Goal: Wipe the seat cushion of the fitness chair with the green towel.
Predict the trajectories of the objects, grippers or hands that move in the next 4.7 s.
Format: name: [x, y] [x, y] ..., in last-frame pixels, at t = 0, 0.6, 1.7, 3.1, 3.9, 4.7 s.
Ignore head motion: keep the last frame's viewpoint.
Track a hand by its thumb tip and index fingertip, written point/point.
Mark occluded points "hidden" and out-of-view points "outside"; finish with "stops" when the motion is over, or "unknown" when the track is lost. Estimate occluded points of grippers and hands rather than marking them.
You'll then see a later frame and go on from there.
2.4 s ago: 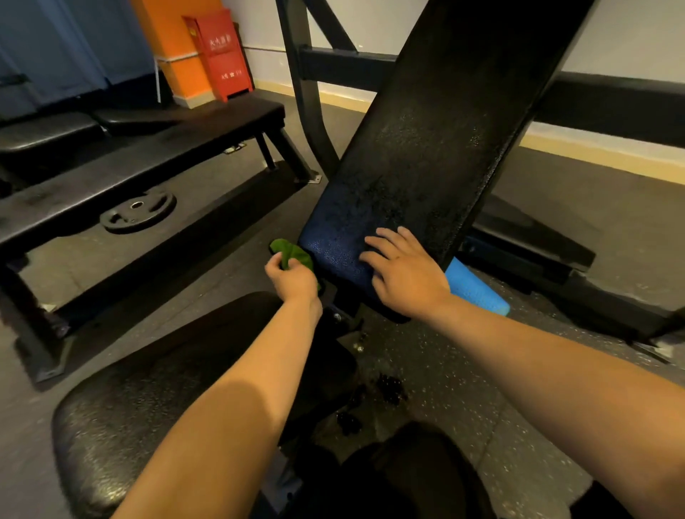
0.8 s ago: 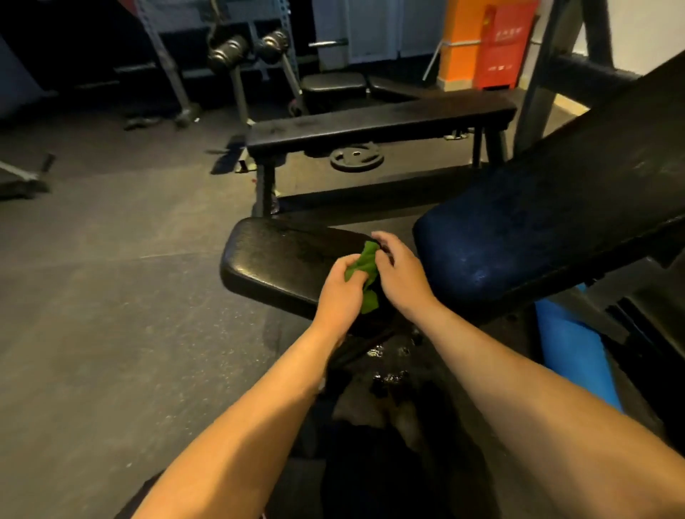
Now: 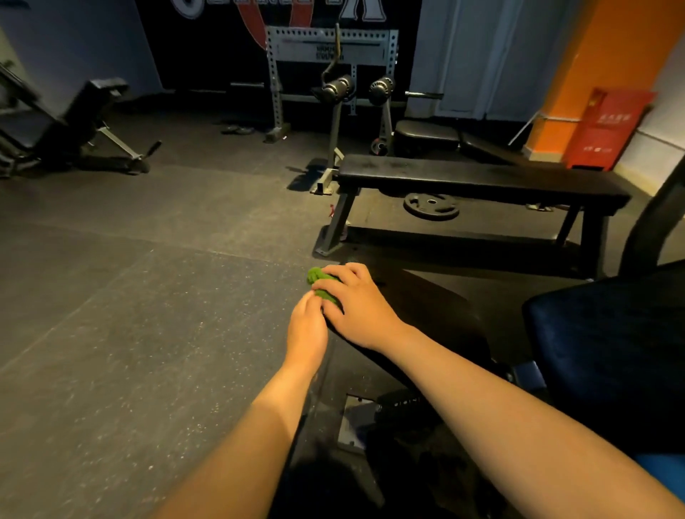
green towel: [322, 284] [320, 278] [320, 294] [348, 271] [351, 267] [358, 267]
left hand: [320, 294]/[337, 283] [351, 313]/[316, 288] [359, 310]/[318, 275] [342, 301]/[324, 281] [338, 299]/[327, 278] [342, 295]/[330, 272]
right hand: [323, 299]/[316, 283] [331, 268]/[325, 277] [329, 282]/[318, 289] [361, 285]/[347, 269] [358, 285]/[350, 264] [380, 286]/[365, 266]

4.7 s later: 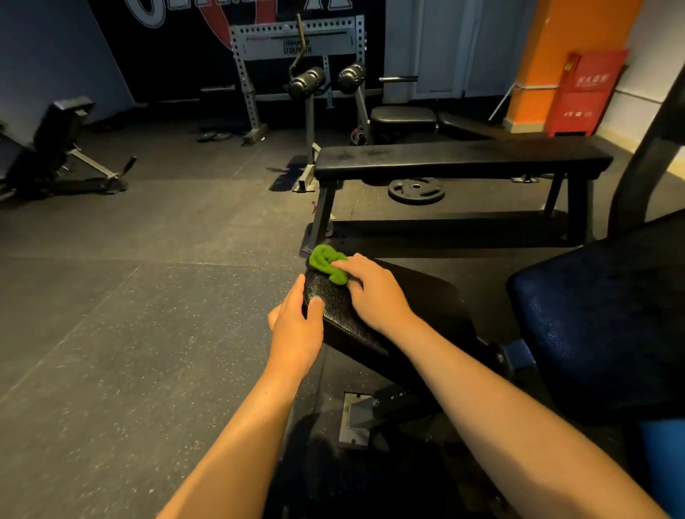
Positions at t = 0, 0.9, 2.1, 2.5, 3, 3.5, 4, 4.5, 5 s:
green towel: [329, 263] [359, 249] [364, 327] [344, 299] [409, 324] [464, 360] [447, 350] [383, 294] [442, 298]
left hand: [313, 295]/[300, 272] [316, 292]/[302, 269] [307, 311]/[298, 294] [322, 312]/[295, 294] [349, 321]/[296, 301] [386, 343]/[312, 325] [383, 345]/[314, 325] [377, 338]/[305, 311] [370, 309]/[344, 276]
right hand: [353, 280]/[336, 262] [373, 261]/[359, 241] [364, 361]/[367, 313] [331, 321]/[342, 287] [401, 335]/[406, 315] [463, 374]/[465, 350] [450, 365]/[447, 339] [390, 322]/[379, 291] [441, 322]/[436, 297]

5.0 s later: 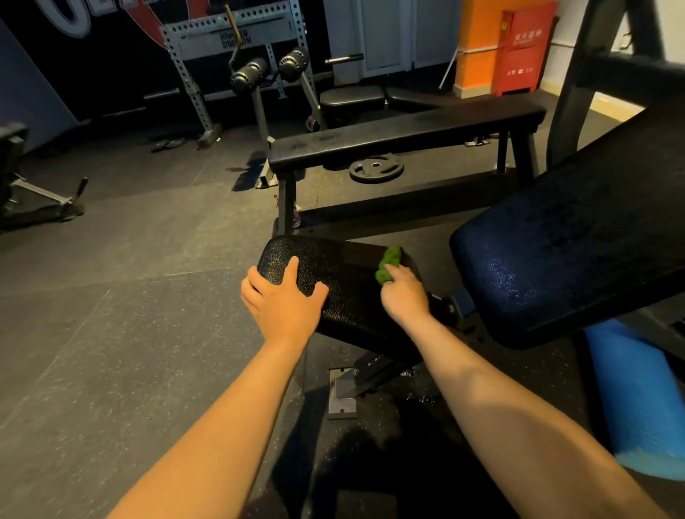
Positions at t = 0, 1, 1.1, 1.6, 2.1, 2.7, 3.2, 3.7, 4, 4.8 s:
green towel: [389, 263] [306, 232] [322, 234] [316, 232] [326, 237] [264, 240] [337, 243] [390, 242] [422, 276] [292, 280]
left hand: [321, 283]/[294, 258] [317, 264]/[300, 241] [318, 263]/[301, 241] [308, 259]/[285, 231] [286, 253]/[267, 243] [283, 253]/[266, 248] [321, 240]/[307, 234] [374, 256]/[362, 232] [375, 270]/[365, 238] [292, 268]/[286, 267]
right hand: [390, 284]/[385, 264] [318, 248]/[301, 237] [340, 252]/[323, 237] [323, 233]/[315, 236] [338, 233]/[335, 245] [274, 236]/[259, 240] [347, 238]/[338, 248] [401, 243]/[393, 244] [424, 278]/[414, 279] [291, 269]/[275, 272]

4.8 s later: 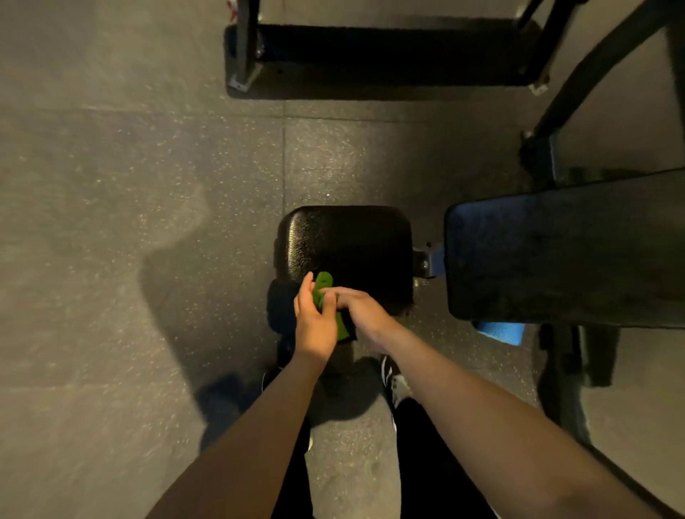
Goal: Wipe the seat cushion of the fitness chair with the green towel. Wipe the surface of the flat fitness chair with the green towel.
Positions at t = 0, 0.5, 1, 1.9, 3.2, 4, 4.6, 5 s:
green towel: [330, 303] [298, 294] [353, 310] [197, 347] outside outside outside outside
left hand: [329, 291]/[315, 271] [294, 292]/[278, 287] [348, 313]/[336, 303] [180, 356]/[176, 328] outside outside outside outside
right hand: [333, 301]/[314, 293] [360, 300]/[340, 267] [383, 300]/[374, 273] [202, 311]/[214, 280] outside outside outside outside

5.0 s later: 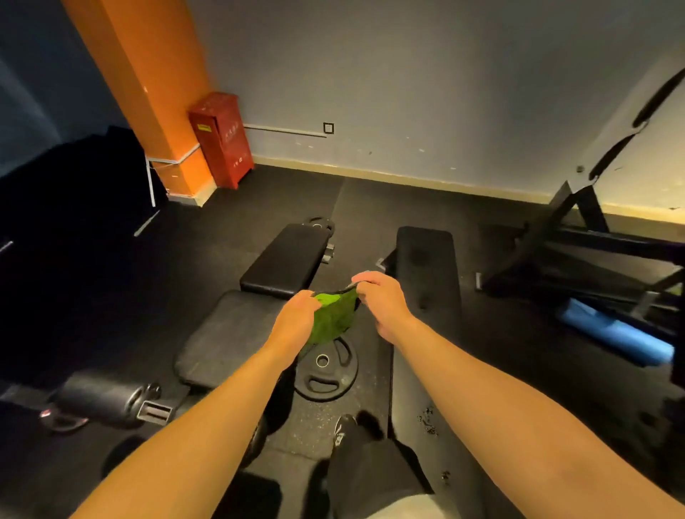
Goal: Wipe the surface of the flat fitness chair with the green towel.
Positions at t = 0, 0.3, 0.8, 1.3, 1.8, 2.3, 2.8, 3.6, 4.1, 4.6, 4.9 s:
green towel: [333, 315] [361, 242] [413, 182] [435, 156] [435, 138] [435, 163] [431, 215] [431, 229] [424, 226] [452, 241] [436, 230]
left hand: [322, 302]/[327, 307] [349, 232]/[357, 234] [404, 163]/[409, 167] [435, 141]/[437, 145] [438, 129]/[439, 130] [439, 153]/[443, 148] [429, 214]/[438, 211] [428, 228]/[426, 233] [420, 224]/[423, 228] [447, 237]/[456, 237] [430, 230]/[439, 229]
right hand: [360, 292]/[348, 284] [379, 224]/[372, 216] [425, 158]/[415, 145] [457, 142]/[453, 130] [455, 132]/[460, 127] [445, 162]/[450, 157] [438, 211]/[439, 208] [431, 237]/[440, 234] [420, 236]/[428, 236] [435, 242]/[439, 239] [432, 244]/[442, 240]

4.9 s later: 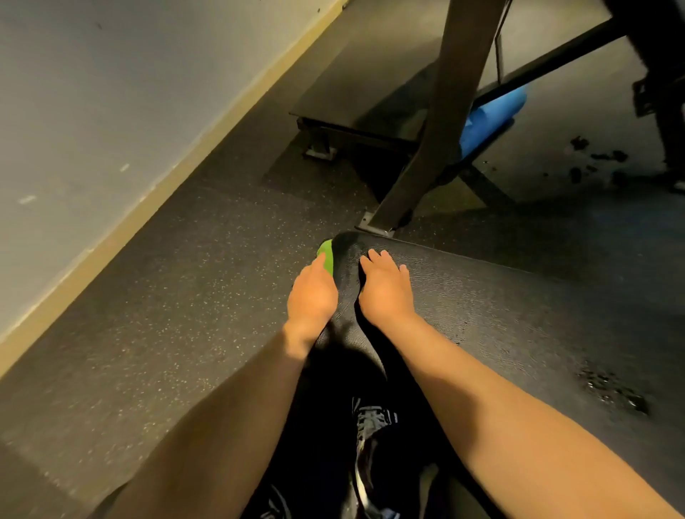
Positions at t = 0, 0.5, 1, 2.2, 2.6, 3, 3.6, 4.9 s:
green towel: [325, 256] [320, 262] [329, 252] [299, 351] [273, 344] [310, 331] [283, 345] [302, 373]
left hand: [321, 270]/[323, 247] [312, 269]/[319, 249] [323, 257]/[318, 266] [283, 335]/[291, 334] [274, 341]/[279, 368] [306, 354]/[315, 342] [275, 315]/[286, 324] [282, 351]/[283, 348]
right hand: [369, 285]/[364, 254] [362, 285]/[357, 267] [361, 288]/[357, 268] [339, 353]/[334, 320] [338, 357]/[332, 321] [340, 355]/[330, 333] [335, 359]/[336, 323] [338, 367]/[333, 330]

